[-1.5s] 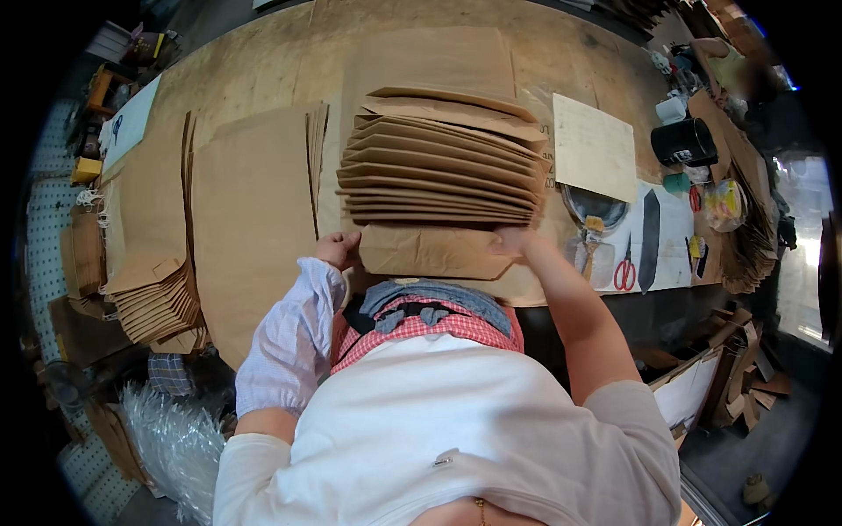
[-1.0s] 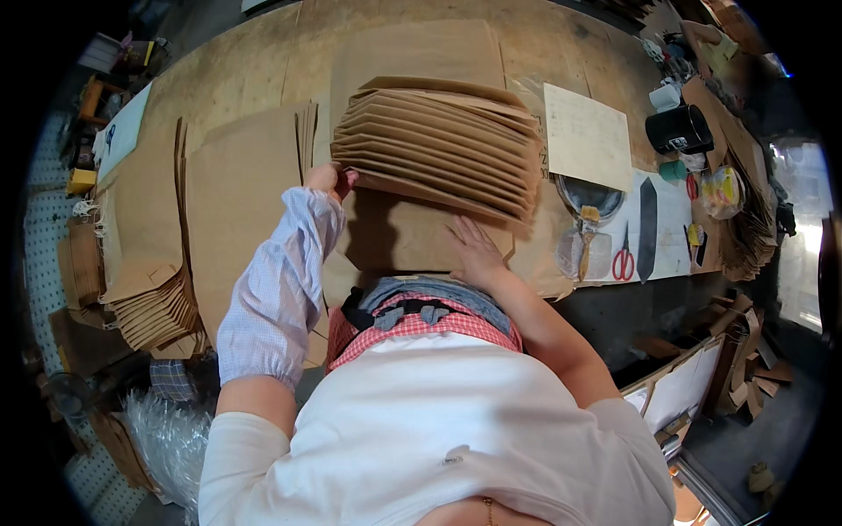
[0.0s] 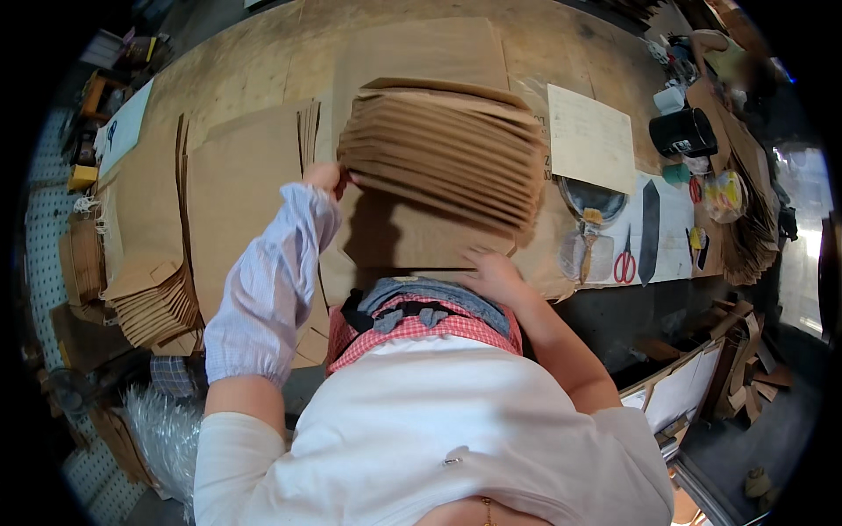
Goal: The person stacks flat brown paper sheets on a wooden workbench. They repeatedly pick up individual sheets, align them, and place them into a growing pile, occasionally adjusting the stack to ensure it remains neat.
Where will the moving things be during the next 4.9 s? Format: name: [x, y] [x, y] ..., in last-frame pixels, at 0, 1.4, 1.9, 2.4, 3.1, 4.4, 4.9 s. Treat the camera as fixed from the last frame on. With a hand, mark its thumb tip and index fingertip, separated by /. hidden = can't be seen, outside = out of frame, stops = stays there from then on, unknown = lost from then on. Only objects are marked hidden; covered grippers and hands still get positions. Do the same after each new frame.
left hand: [345, 168]/[346, 173] [338, 211]/[338, 217] [345, 187]/[347, 188] [337, 203]/[339, 210] [335, 144]/[343, 142] [344, 219]/[344, 220] [338, 146]/[331, 137]
right hand: [465, 278]/[465, 254] [460, 221]/[460, 214] [492, 276]/[495, 265] [465, 223]/[463, 218] [458, 262]/[458, 229] [498, 238]/[502, 231] [447, 246]/[442, 207]

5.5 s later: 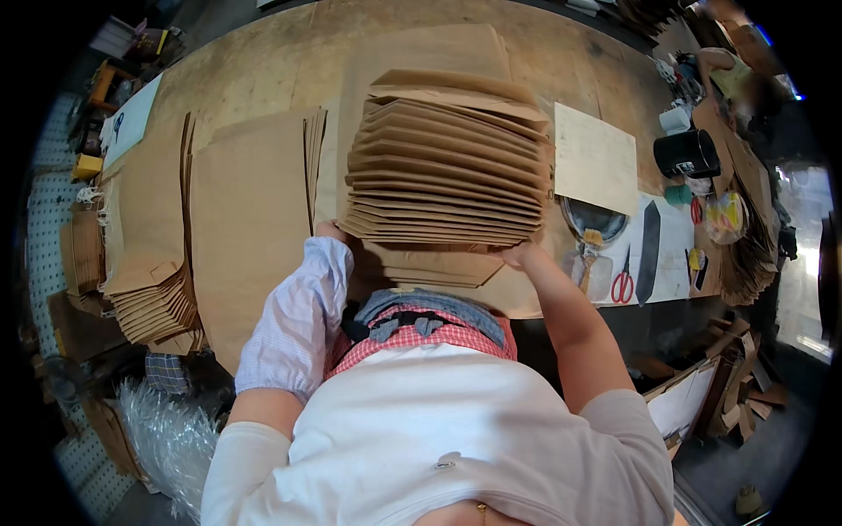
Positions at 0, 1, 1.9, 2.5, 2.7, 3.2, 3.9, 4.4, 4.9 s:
left hand: [350, 227]/[346, 223] [344, 239]/[347, 243] [343, 232]/[344, 240] [348, 162]/[356, 162] [346, 136]/[354, 135] [346, 234]/[348, 241] [344, 135]/[345, 136] [347, 231]/[349, 235] [346, 157]/[353, 158]
right hand: [484, 246]/[485, 231] [477, 260]/[480, 246] [457, 243]/[460, 234] [468, 291]/[468, 270] [447, 268]/[442, 229] [464, 243]/[466, 230] [448, 257]/[447, 224] [468, 241]/[468, 223] [457, 293]/[458, 263]

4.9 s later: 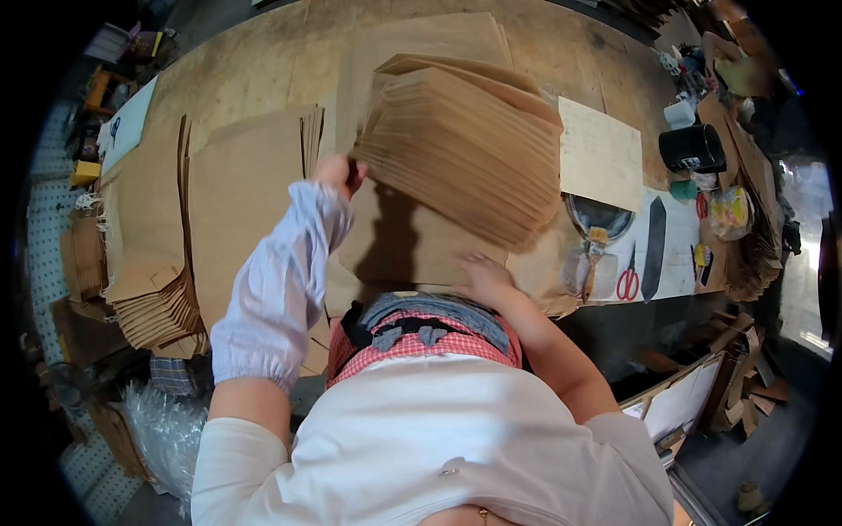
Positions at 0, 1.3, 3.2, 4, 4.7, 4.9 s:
left hand: [347, 156]/[354, 157] [342, 193]/[347, 196] [344, 153]/[346, 154] [344, 231]/[346, 231] [320, 217]/[325, 218] [352, 246]/[355, 245]
right hand: [461, 293]/[462, 262] [487, 301]/[485, 285] [457, 279]/[449, 237] [502, 270]/[503, 258] [462, 253]/[455, 238] [461, 245]/[461, 232]

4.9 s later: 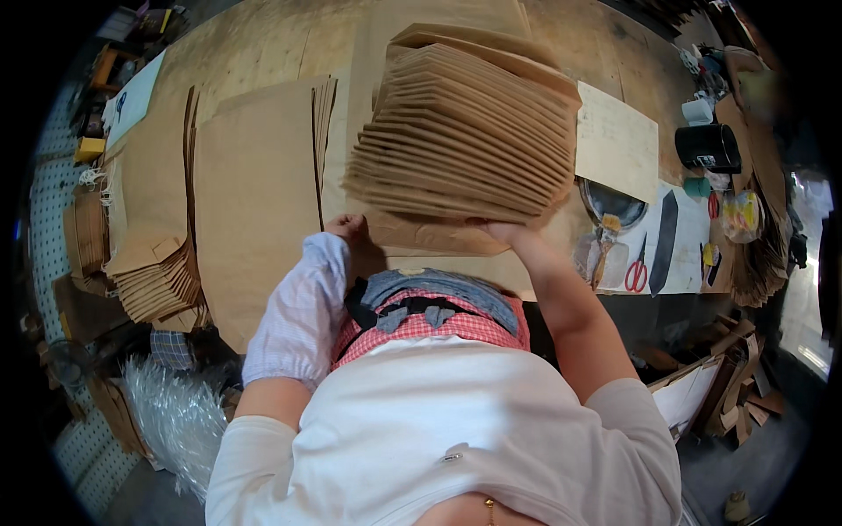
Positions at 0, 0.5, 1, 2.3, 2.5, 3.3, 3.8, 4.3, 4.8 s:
stack of brown paper bags: [460, 134] [465, 140] [467, 131] [461, 132] [462, 134] [461, 134] [456, 119] [444, 125] [431, 128]
left hand: [359, 219]/[362, 219] [354, 160]/[360, 163] [353, 138]/[359, 143] [332, 226]/[332, 225] [330, 230]/[330, 230] [357, 202]/[355, 207] [362, 133]/[358, 154] [363, 157]/[375, 165] [343, 176]/[358, 173]
right hand: [471, 223]/[472, 210] [504, 274]/[509, 264] [473, 232]/[466, 217] [512, 229]/[504, 225] [522, 240]/[515, 239] [558, 195]/[534, 193] [550, 165]/[538, 167] [540, 197]/[537, 194] [516, 196]/[508, 186]

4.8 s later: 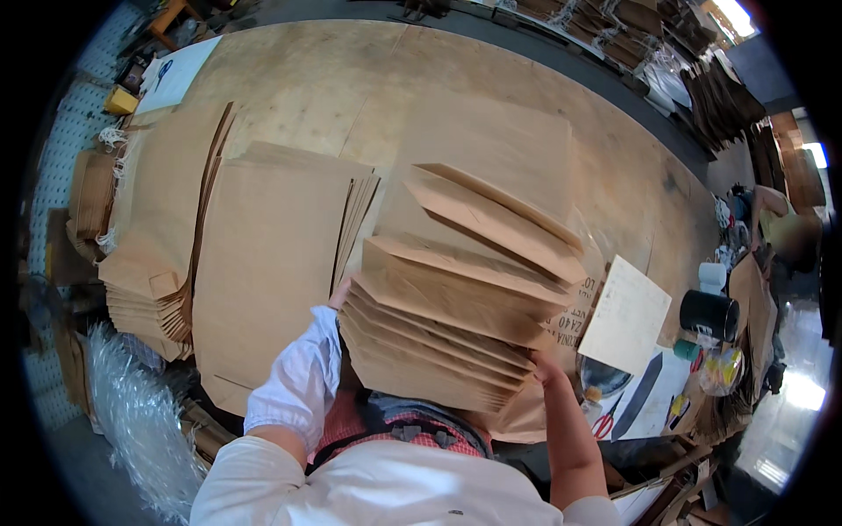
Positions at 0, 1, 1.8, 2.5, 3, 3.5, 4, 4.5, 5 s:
stack of brown paper bags: [463, 263] [463, 299] [464, 285] [457, 280] [449, 292] [460, 275] [467, 256] [465, 241] [470, 244]
left hand: [363, 286]/[378, 285] [425, 391]/[438, 354] [431, 394]/[451, 368] [450, 401]/[466, 373] [430, 396]/[447, 361] [417, 363]/[421, 327] [382, 314]/[362, 283] [369, 333]/[358, 294] [379, 328]/[361, 294]
right hand: [520, 352]/[516, 337] [497, 296]/[498, 273] [506, 285]/[508, 283] [474, 379]/[476, 369] [499, 312]/[490, 296] [470, 354]/[481, 324] [501, 353]/[530, 340] [496, 361]/[523, 345] [495, 363]/[522, 347]

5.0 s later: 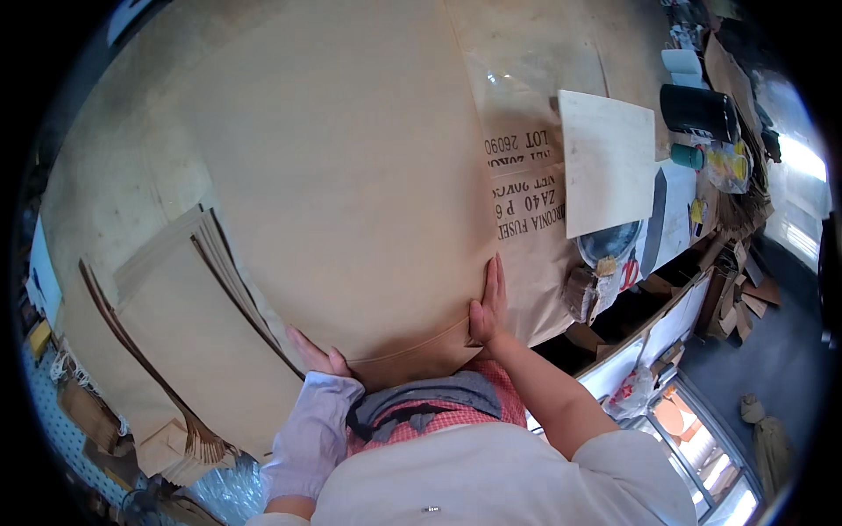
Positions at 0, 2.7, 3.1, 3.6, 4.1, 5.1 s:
stack of brown paper bags: [358, 184] [283, 259] [277, 271] [283, 265] [272, 237] [365, 127]
left hand: [334, 344]/[294, 325] [335, 353]/[333, 347] [342, 357]/[342, 352] [339, 354]/[341, 344] [256, 360]/[260, 351] [318, 277]/[311, 259]
right hand: [474, 299]/[496, 261] [319, 339]/[312, 318] [220, 239]/[195, 192] [217, 237]/[211, 183] [227, 184]/[255, 138] [488, 193]/[489, 182]

